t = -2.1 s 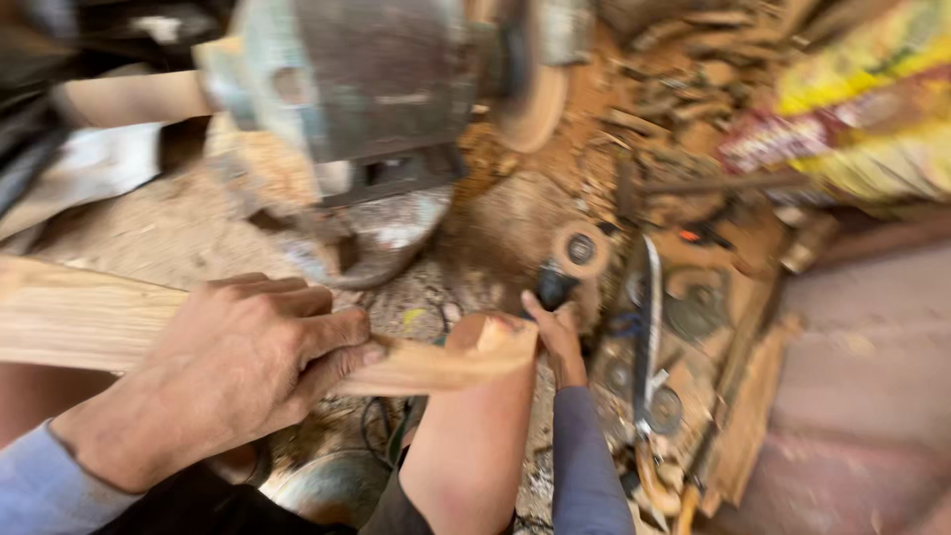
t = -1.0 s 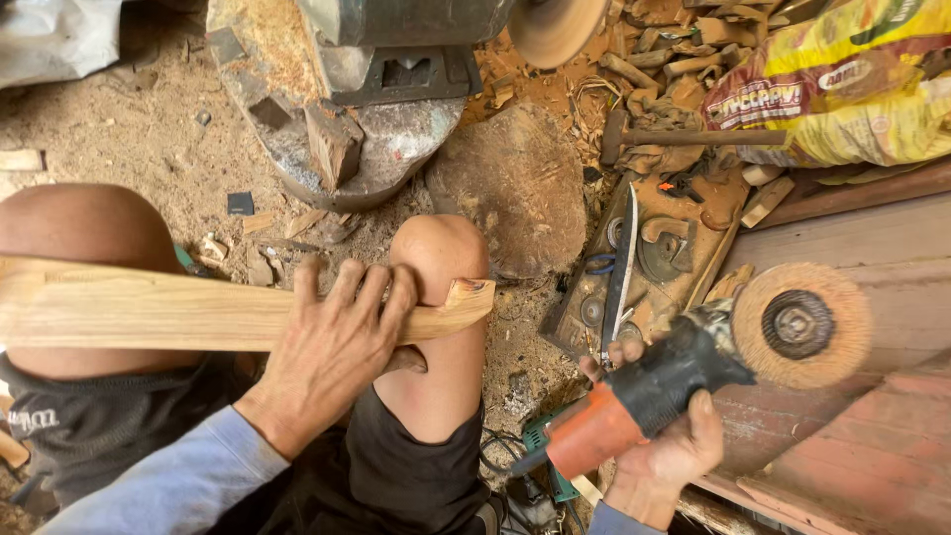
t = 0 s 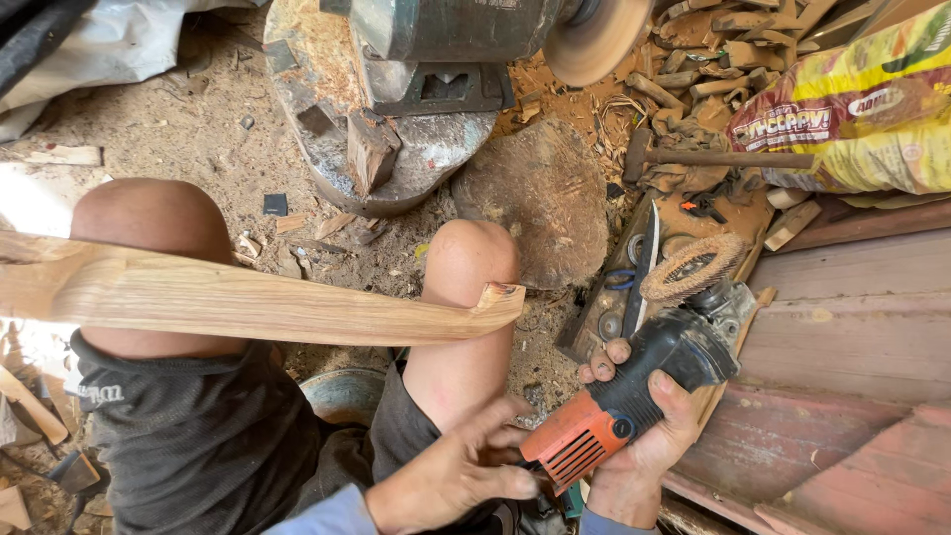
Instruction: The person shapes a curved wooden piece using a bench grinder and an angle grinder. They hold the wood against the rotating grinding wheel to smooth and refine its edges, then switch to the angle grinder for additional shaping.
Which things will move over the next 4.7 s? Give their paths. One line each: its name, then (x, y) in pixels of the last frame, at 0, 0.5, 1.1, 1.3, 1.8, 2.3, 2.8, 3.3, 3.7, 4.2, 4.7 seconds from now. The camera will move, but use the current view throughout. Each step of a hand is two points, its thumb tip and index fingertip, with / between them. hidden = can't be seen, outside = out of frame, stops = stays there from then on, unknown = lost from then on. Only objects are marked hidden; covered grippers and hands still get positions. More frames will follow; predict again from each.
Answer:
curved wooden piece: (208, 299) (208, 299) (427, 8) (398, 42) (412, 39) (378, 63) (365, 62) stops
orange and black angle grinder: (654, 379) (656, 375) (655, 357) (630, 335) (547, 307) (438, 280) (414, 280) (413, 287) (413, 289) (416, 290) (424, 283)
left hand: (532, 492)/(545, 436) (397, 395)/(394, 350) (407, 31)/(394, 2) (362, 79)/(337, 65) (235, 231)/(231, 203) (226, 225)/(228, 223) (234, 227)/(236, 197) (247, 229)/(254, 199) (248, 228)/(258, 202) (243, 230)/(250, 203) (252, 234)/(264, 212)
right hand: (664, 383)/(642, 336) (660, 381)/(658, 331) (652, 369)/(625, 329) (624, 351)/(607, 307) (521, 328)/(530, 272) (397, 321)/(431, 248) (371, 318)/(417, 244) (364, 324)/(407, 243) (366, 328)/(405, 255) (368, 328)/(411, 261) (375, 319)/(421, 248)

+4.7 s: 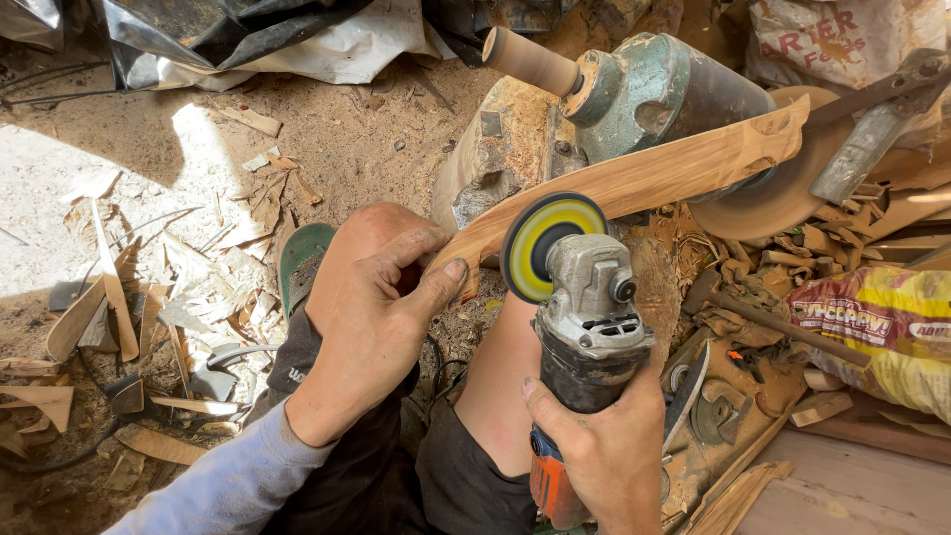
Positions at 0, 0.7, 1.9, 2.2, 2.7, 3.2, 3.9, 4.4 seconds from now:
curved wooden piece: (621, 181) (627, 185) (633, 182) (637, 179) (650, 174) (655, 164) stops
orange and black angle grinder: (585, 369) (598, 371) (581, 363) (636, 364) (635, 378) (595, 403) (580, 405) (582, 399)
left hand: (460, 272)/(468, 254) (464, 275)/(471, 260) (467, 272)/(474, 256) (468, 271)/(476, 257) (470, 252)/(483, 234) (474, 255)/(486, 232) (478, 263)/(486, 240) (479, 263)/(489, 242)
right hand: (533, 384)/(588, 335) (546, 382)/(599, 336) (531, 382)/(584, 331) (582, 369)/(630, 322) (584, 389)/(625, 336) (553, 427)/(586, 362) (537, 427)/(573, 363) (535, 421)/(573, 359)

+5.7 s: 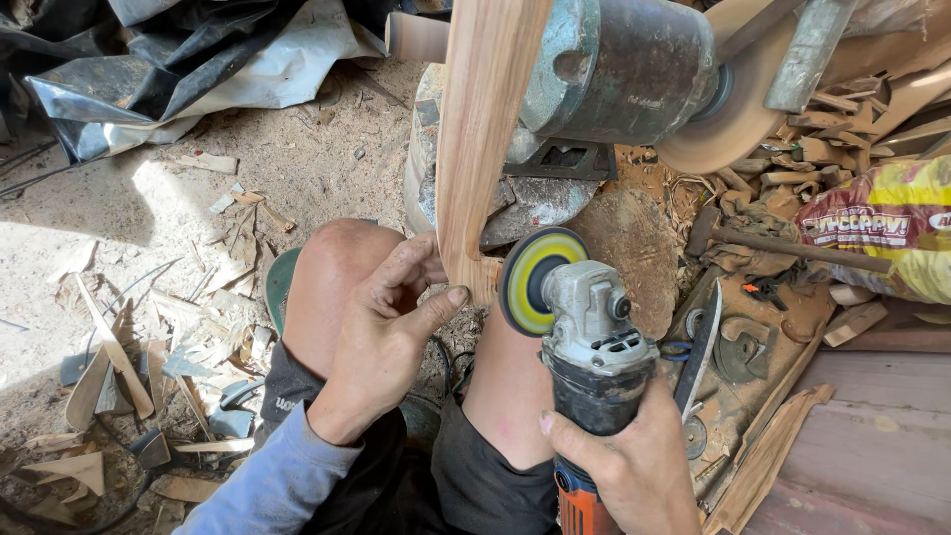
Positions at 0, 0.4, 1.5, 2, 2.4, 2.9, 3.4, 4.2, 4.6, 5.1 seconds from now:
curved wooden piece: (487, 74) (464, 74) (437, 65) (435, 61) (441, 62) (518, 72) (519, 70) (712, 93) (673, 77) (453, 49)
orange and black angle grinder: (594, 394) (576, 379) (591, 380) (572, 382) (575, 382) (632, 386) (706, 405) (724, 392) (711, 408) (660, 407)
left hand: (463, 299)/(456, 238) (461, 299)/(451, 242) (449, 303)/(429, 245) (455, 300)/(439, 245) (455, 302)/(439, 244) (437, 299)/(442, 237) (498, 272)/(490, 220) (522, 319)/(520, 227) (562, 309)/(556, 236) (540, 289)/(543, 260)
right hand: (553, 418)/(582, 358) (527, 411)/(559, 336) (543, 411)/(569, 339) (525, 413)/(555, 329) (530, 415)/(559, 337) (589, 409)/(616, 357) (674, 410)/(675, 390) (693, 387)/(689, 373) (671, 405)/(673, 391) (611, 436)/(626, 388)

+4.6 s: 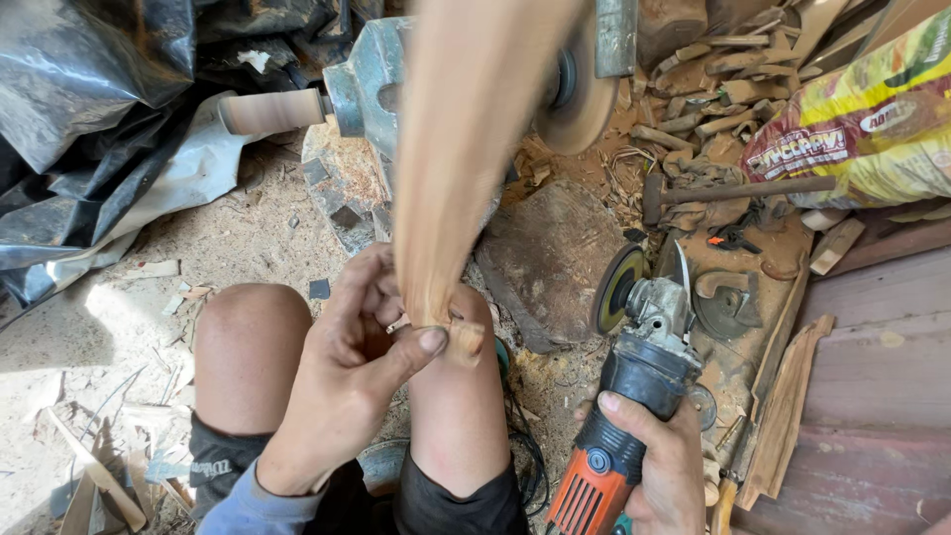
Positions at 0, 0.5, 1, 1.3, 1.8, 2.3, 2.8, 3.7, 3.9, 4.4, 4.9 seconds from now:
curved wooden piece: (473, 89) (233, 124) (719, 267) (817, 303) (809, 116) (820, 132) outside (30, 69) (92, 60) (175, 29) (199, 24)
orange and black angle grinder: (639, 394) (568, 409) (671, 391) (686, 384) (646, 333) (618, 314) (598, 281) stops
left hand: (436, 339)/(417, 267) (412, 324)/(410, 294) (612, 505)/(615, 433) (615, 453)/(630, 427) (556, 249)/(591, 257) (558, 241)/(606, 258) (361, 253)/(399, 233) (170, 300)/(184, 282) (210, 259)/(219, 253) (216, 127)/(236, 121) (209, 76)/(223, 78)
right hand: (607, 399)/(615, 381) (532, 451)/(550, 394) (693, 365)/(673, 357) (700, 364)/(677, 357) (678, 330)/(632, 316) (652, 284)/(613, 279) (589, 298)/(585, 304) (558, 272)/(563, 256) (290, 293)/(298, 264) (280, 205)/(290, 218) (275, 157)/(283, 161)

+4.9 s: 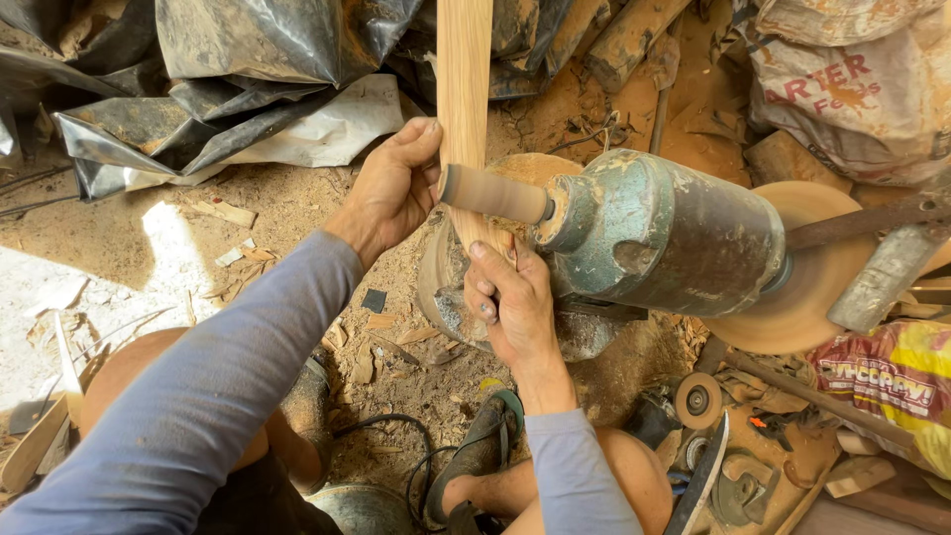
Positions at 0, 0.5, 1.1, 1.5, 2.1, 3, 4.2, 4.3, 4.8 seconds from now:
curved wooden piece: (464, 82) (469, 80) (463, 131) (458, 188) (407, 325) (401, 422) (533, 524) (545, 457) (368, 208)
left hand: (433, 119)/(446, 128) (435, 115)/(450, 122) (429, 200)/(452, 203) (422, 268)/(443, 261) (377, 307)/(397, 318) (330, 351)/(358, 345) outside outside/(426, 515) (381, 299)/(404, 286)
right hand: (476, 248)/(476, 248) (476, 236)/(476, 234) (472, 327)/(468, 329) (462, 401)/(458, 400) (448, 524)/(448, 510) outside/(422, 480) (648, 477)/(610, 411) (652, 402)/(647, 333) (461, 364)/(437, 343)

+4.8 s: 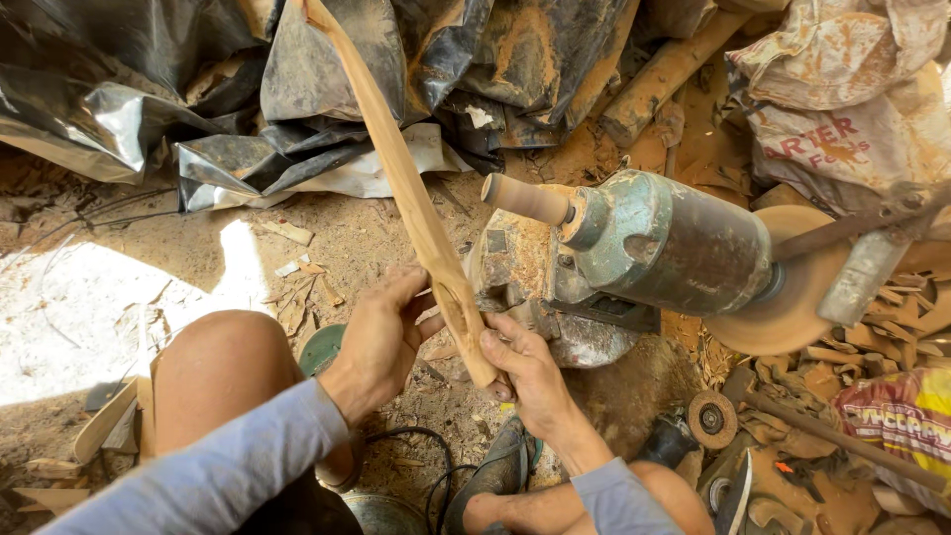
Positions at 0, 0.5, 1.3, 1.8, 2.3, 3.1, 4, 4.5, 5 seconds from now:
curved wooden piece: (413, 201) (489, 184) (504, 167) (503, 165) (496, 171) (498, 219) (518, 175) (509, 228) (494, 217)
left hand: (420, 273)/(438, 267) (467, 216)/(484, 207) (484, 201)/(501, 187) (484, 199)/(498, 189) (475, 215)/(490, 207) (474, 213)/(490, 211) (494, 205)/(507, 189) (477, 234)/(497, 227) (465, 215)/(481, 210)
right hand: (483, 334)/(463, 322) (522, 292)/(509, 296) (548, 267)/(534, 268) (546, 267)/(531, 268) (535, 281)/(521, 283) (515, 308)/(494, 296) (526, 245)/(515, 230) (502, 302)/(503, 278) (491, 319)/(479, 294)

